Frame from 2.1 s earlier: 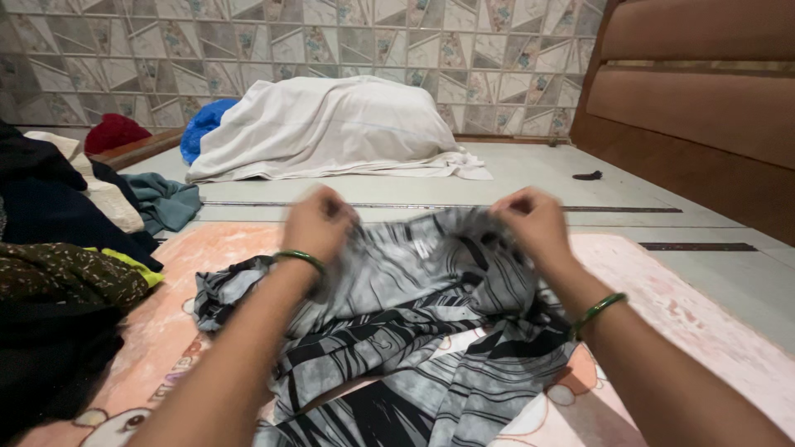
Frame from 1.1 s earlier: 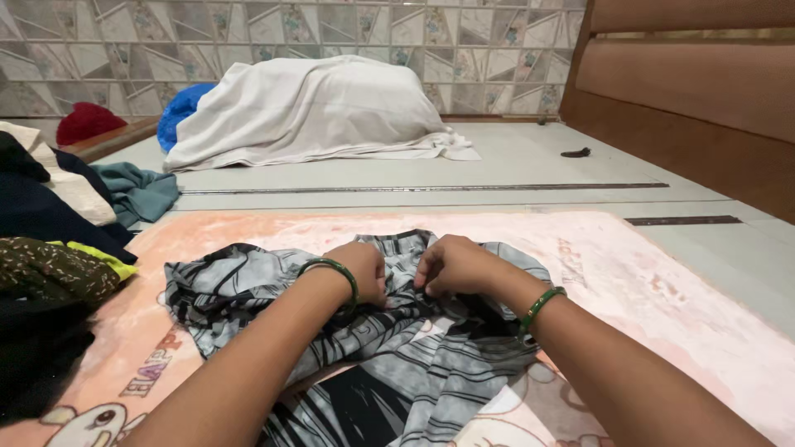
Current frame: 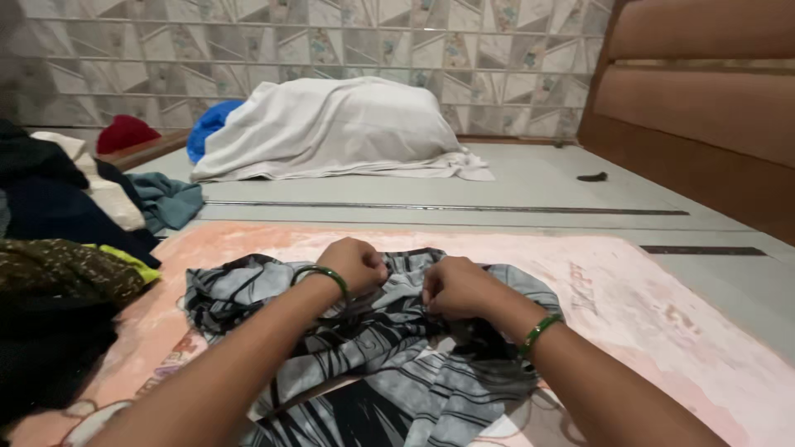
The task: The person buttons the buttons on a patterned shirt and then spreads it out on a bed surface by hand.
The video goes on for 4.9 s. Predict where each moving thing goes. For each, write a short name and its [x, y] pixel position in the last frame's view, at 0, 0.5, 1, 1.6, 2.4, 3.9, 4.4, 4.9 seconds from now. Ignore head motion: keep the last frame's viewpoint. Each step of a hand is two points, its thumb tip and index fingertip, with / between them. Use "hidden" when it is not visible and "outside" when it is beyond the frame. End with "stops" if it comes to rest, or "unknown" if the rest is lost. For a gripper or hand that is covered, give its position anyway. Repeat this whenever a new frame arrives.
left hand: [386, 271]/[378, 271] [385, 333]/[389, 335] [395, 347]/[400, 345] [392, 345]/[401, 354] [400, 364]/[403, 351] [383, 355]/[395, 334] [371, 374]/[367, 348] [372, 349]/[367, 342]
right hand: [431, 309]/[430, 302] [408, 320]/[402, 319] [417, 336]/[409, 333] [415, 345]/[413, 342] [415, 354]/[417, 345] [415, 346]/[415, 336] [449, 332]/[439, 331] [444, 325]/[438, 297]

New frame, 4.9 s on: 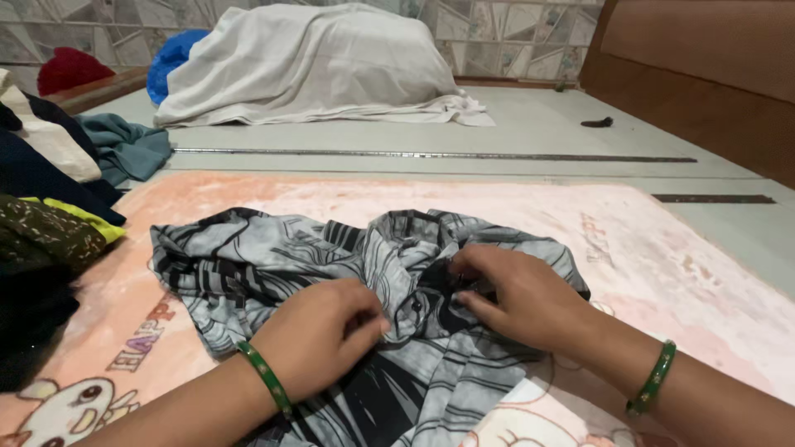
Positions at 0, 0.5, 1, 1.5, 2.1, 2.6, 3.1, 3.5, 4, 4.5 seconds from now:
grey and black patterned shirt: [395, 340] [382, 338] [402, 263] [429, 152] outside [411, 245] [410, 298] [416, 319] stops
left hand: [381, 330]/[374, 320] [356, 283]/[351, 246] [338, 119]/[335, 124] outside unknown
right hand: [463, 299]/[454, 266] [451, 277]/[451, 238] [483, 106]/[486, 98] outside outside [526, 119]/[516, 130] [421, 290]/[438, 276] [439, 328]/[443, 316] [441, 327]/[451, 324] [438, 318]/[443, 315]

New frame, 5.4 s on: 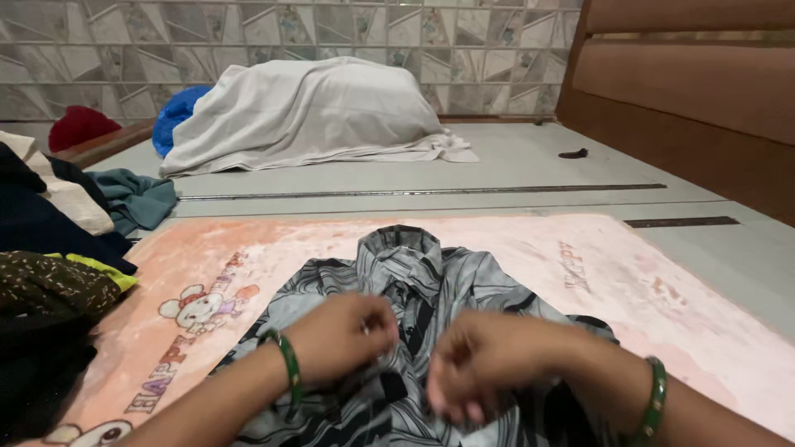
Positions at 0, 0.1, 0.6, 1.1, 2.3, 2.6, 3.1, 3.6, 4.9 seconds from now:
left hand: [389, 337]/[387, 341] [390, 305]/[388, 305] [396, 328]/[381, 327] [392, 306]/[392, 308] [401, 325]/[399, 318] [401, 328]/[398, 318] [397, 328]/[398, 317] [404, 319]/[397, 322] [398, 306]/[396, 315]
right hand: [445, 394]/[442, 402] [430, 333]/[426, 342] [415, 326]/[417, 322] [412, 322]/[417, 322] [413, 318]/[410, 317] [414, 317]/[413, 308] stops

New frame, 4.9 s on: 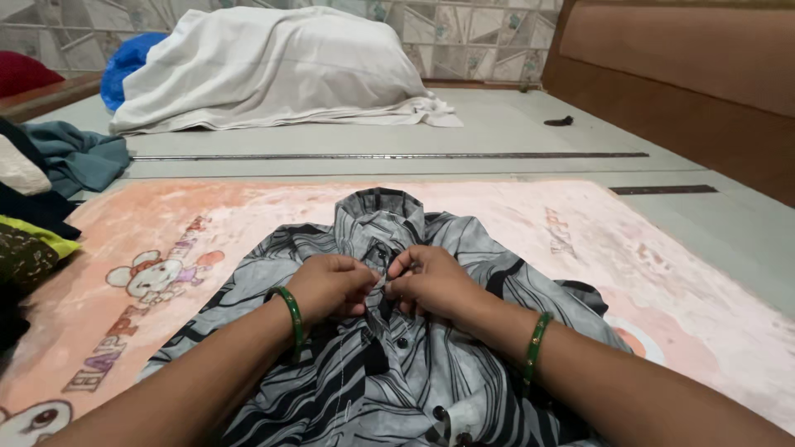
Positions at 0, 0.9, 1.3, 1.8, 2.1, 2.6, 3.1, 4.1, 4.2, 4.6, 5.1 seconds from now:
left hand: [375, 275]/[373, 285] [379, 286]/[378, 290] [379, 299]/[381, 290] [378, 301]/[380, 290] [381, 302]/[382, 288] [380, 292]/[383, 278] [374, 256]/[374, 251] [384, 314]/[368, 302] [382, 308]/[370, 301] [381, 299]/[370, 300] [373, 286]/[373, 294]
right hand: [392, 286]/[393, 277] [393, 290]/[397, 278] [392, 290]/[397, 275] [393, 288]/[400, 271] [393, 289]/[403, 268] [394, 283]/[401, 270] [404, 260]/[398, 256] [396, 305]/[399, 295] [397, 308]/[399, 297] [395, 303]/[402, 295] [399, 294]/[396, 296]

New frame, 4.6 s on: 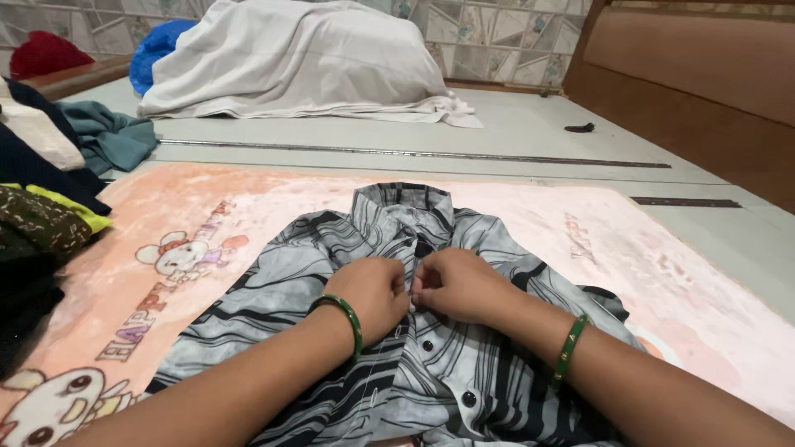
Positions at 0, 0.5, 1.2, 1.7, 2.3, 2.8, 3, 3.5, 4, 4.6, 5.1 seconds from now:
left hand: [404, 293]/[394, 293] [395, 280]/[395, 288] [404, 282]/[407, 287] [407, 298]/[406, 289] [405, 299]/[406, 288] [405, 288]/[404, 279] [406, 277]/[402, 274] [413, 288]/[404, 281] [409, 303]/[392, 296] [408, 347]/[387, 332] [394, 309]/[390, 309]
right hand: [418, 298]/[425, 290] [422, 289]/[419, 291] [423, 288]/[422, 281] [425, 289]/[423, 271] [420, 287]/[425, 264] [417, 281]/[424, 266] [416, 279]/[418, 271] [430, 263]/[426, 255] [422, 265]/[416, 248] [431, 332]/[430, 323] [435, 333]/[441, 328]

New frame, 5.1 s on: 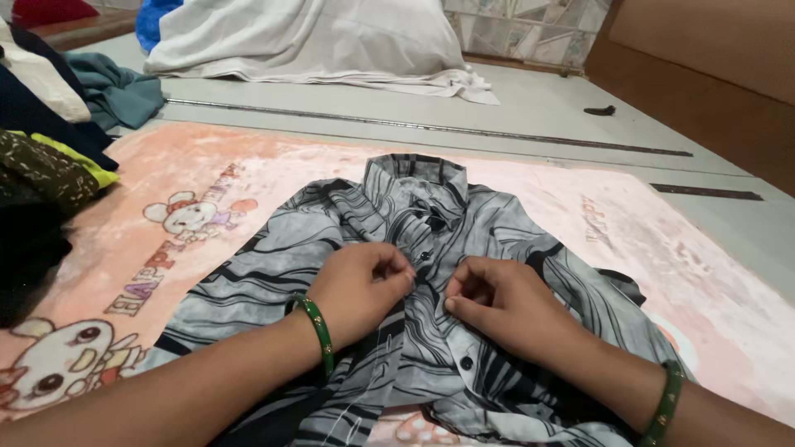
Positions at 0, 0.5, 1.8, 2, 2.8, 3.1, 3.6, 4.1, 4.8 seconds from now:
left hand: [409, 281]/[405, 280] [430, 302]/[421, 308] [423, 301]/[427, 298] [429, 317]/[431, 304] [438, 323]/[442, 305] [440, 330]/[443, 304] [435, 306]/[431, 303] [434, 332]/[411, 320] [387, 356]/[372, 357]
right hand: [450, 307]/[456, 303] [447, 314]/[437, 310] [447, 315]/[443, 312] [447, 315]/[444, 315] [449, 317]/[456, 295] [448, 312]/[457, 295] [445, 312]/[452, 302] [450, 299]/[433, 280] [458, 395]/[461, 374]

